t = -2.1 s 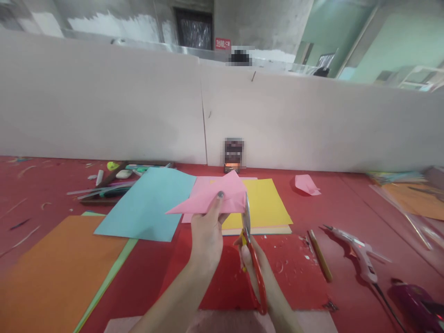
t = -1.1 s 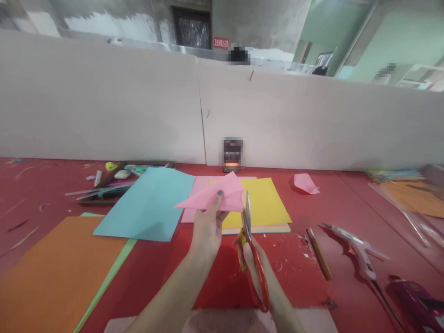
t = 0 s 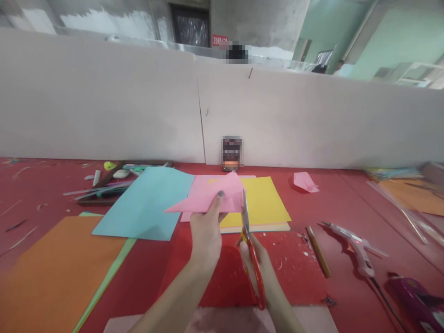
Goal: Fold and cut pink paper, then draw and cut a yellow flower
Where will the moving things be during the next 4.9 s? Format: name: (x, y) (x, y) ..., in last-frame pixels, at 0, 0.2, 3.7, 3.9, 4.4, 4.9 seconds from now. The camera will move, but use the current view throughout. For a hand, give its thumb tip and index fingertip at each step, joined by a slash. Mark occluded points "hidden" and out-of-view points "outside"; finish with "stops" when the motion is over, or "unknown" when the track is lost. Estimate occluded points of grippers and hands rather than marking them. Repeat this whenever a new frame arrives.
pink paper cone: (214, 195) (213, 195) (224, 198) (224, 198) (231, 202) (232, 202)
red and yellow scissors: (248, 240) (248, 240) hidden (255, 237) (260, 235) (261, 235)
left hand: (222, 195)/(218, 190) (221, 195)/(218, 189) (232, 198)/(230, 194) (233, 199)/(231, 194) (240, 203)/(240, 199) (240, 202)/(239, 199)

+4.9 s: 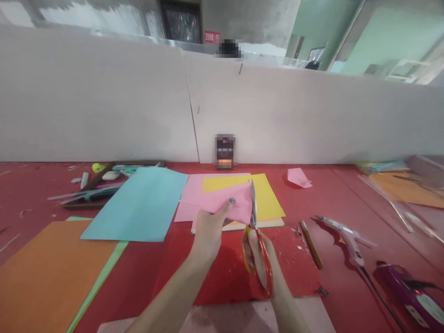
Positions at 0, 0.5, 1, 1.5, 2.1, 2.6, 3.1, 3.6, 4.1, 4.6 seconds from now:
pink paper cone: (225, 201) (224, 200) (224, 200) (190, 206) (199, 233) (192, 233) (189, 232) (213, 243) (218, 248) (214, 249)
red and yellow scissors: (255, 232) (254, 231) (256, 230) (243, 230) (241, 247) stops
thin pink paper trimming: hidden hidden hidden (260, 214) (260, 214) (282, 200) (303, 187) (309, 199) stops
left hand: (233, 201)/(232, 198) (233, 201)/(230, 195) (233, 201)/(232, 198) (195, 207)/(192, 201) (204, 230)/(203, 227) (199, 231)/(197, 226) (197, 230)/(195, 224) (210, 240)/(213, 232) (201, 234)/(214, 226) (200, 236)/(203, 225)
right hand: (249, 231)/(245, 245) (250, 232)/(250, 247) (248, 231)/(252, 247) (246, 241)/(249, 237) (265, 214)/(268, 215) (255, 211)/(258, 205) (303, 188)/(301, 185) (242, 236)/(235, 230) (245, 251)/(226, 239) (243, 246)/(233, 238)

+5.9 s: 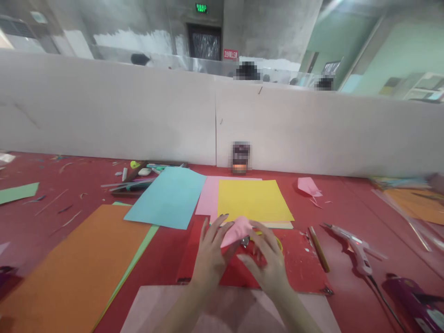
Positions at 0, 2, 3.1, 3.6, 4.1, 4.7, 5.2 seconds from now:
pink paper cone: (237, 231) (263, 164) stops
yellow paper sheet: (253, 201) (253, 201) (253, 201) (253, 201) (246, 199) (272, 191) (255, 196)
pale pink glue gun: (356, 246) hidden hidden (351, 235) stops
left hand: (234, 240)/(236, 225) (231, 237)/(237, 235) (226, 233)/(230, 227) (242, 247)/(246, 235) (244, 250)/(248, 239) (233, 237)/(238, 230) (234, 232)/(235, 230)
right hand: (243, 251)/(246, 229) (275, 214)/(274, 208) unknown

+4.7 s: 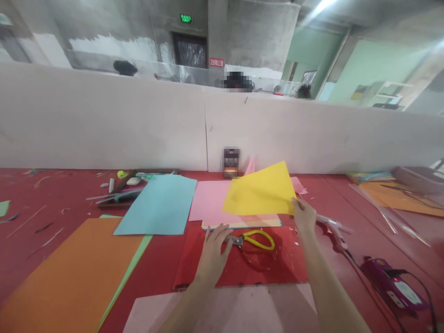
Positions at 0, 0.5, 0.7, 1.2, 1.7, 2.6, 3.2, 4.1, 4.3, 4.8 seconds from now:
red and yellow scissors: (245, 241) (245, 241) (245, 241) (245, 241) (245, 241) hidden hidden (246, 240) (246, 241) (254, 202)
yellow paper sheet: (262, 192) (247, 198) (234, 202) (237, 205) (235, 200) (242, 211) (243, 218) (203, 204) (202, 205) (216, 206)
left hand: (228, 240)/(233, 233) (229, 234)/(230, 232) (223, 230)/(229, 234) (194, 222)/(203, 218) (203, 235)/(205, 223) (218, 244)/(237, 225) (244, 259)/(249, 235) (207, 223)/(202, 218) (205, 223)/(200, 218) (213, 225)/(209, 221)
right hand: (294, 198)/(291, 200) (287, 218)/(284, 218) (279, 222)/(275, 224) (281, 222)/(278, 223) (286, 219)/(281, 222) (262, 228)/(258, 220) (256, 230)/(251, 232) (259, 251)/(259, 244) (258, 252)/(258, 246) (261, 207)/(263, 207)

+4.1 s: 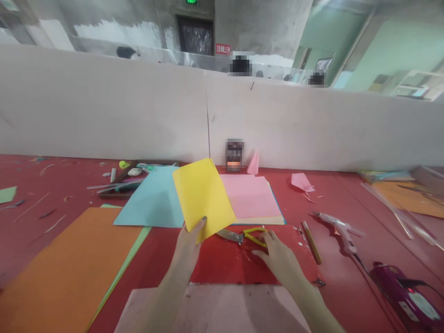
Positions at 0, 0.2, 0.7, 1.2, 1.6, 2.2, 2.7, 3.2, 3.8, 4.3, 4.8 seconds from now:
red and yellow scissors: (246, 238) (245, 238) (256, 198) (245, 190) stops
yellow paper sheet: (203, 198) (201, 199) (216, 201) (221, 205) (228, 210) (238, 202) (260, 197) (260, 204) (252, 209) stops
left hand: (206, 218)/(201, 213) (204, 218)/(199, 213) (212, 221)/(209, 215) (217, 223)/(211, 219) (224, 229)/(216, 220) (228, 231)/(225, 230) (224, 216)/(231, 223) (233, 228)/(232, 236) (234, 230)/(234, 237) (233, 227)/(233, 233) (232, 227)/(233, 232)
right hand: (259, 249)/(260, 241) (258, 249)/(259, 244) (263, 204)/(266, 203) (263, 202)/(255, 208) (251, 219)/(244, 229) (247, 222)/(242, 227) (247, 215)/(245, 225) (245, 222)/(248, 239) (242, 224)/(248, 241) stops

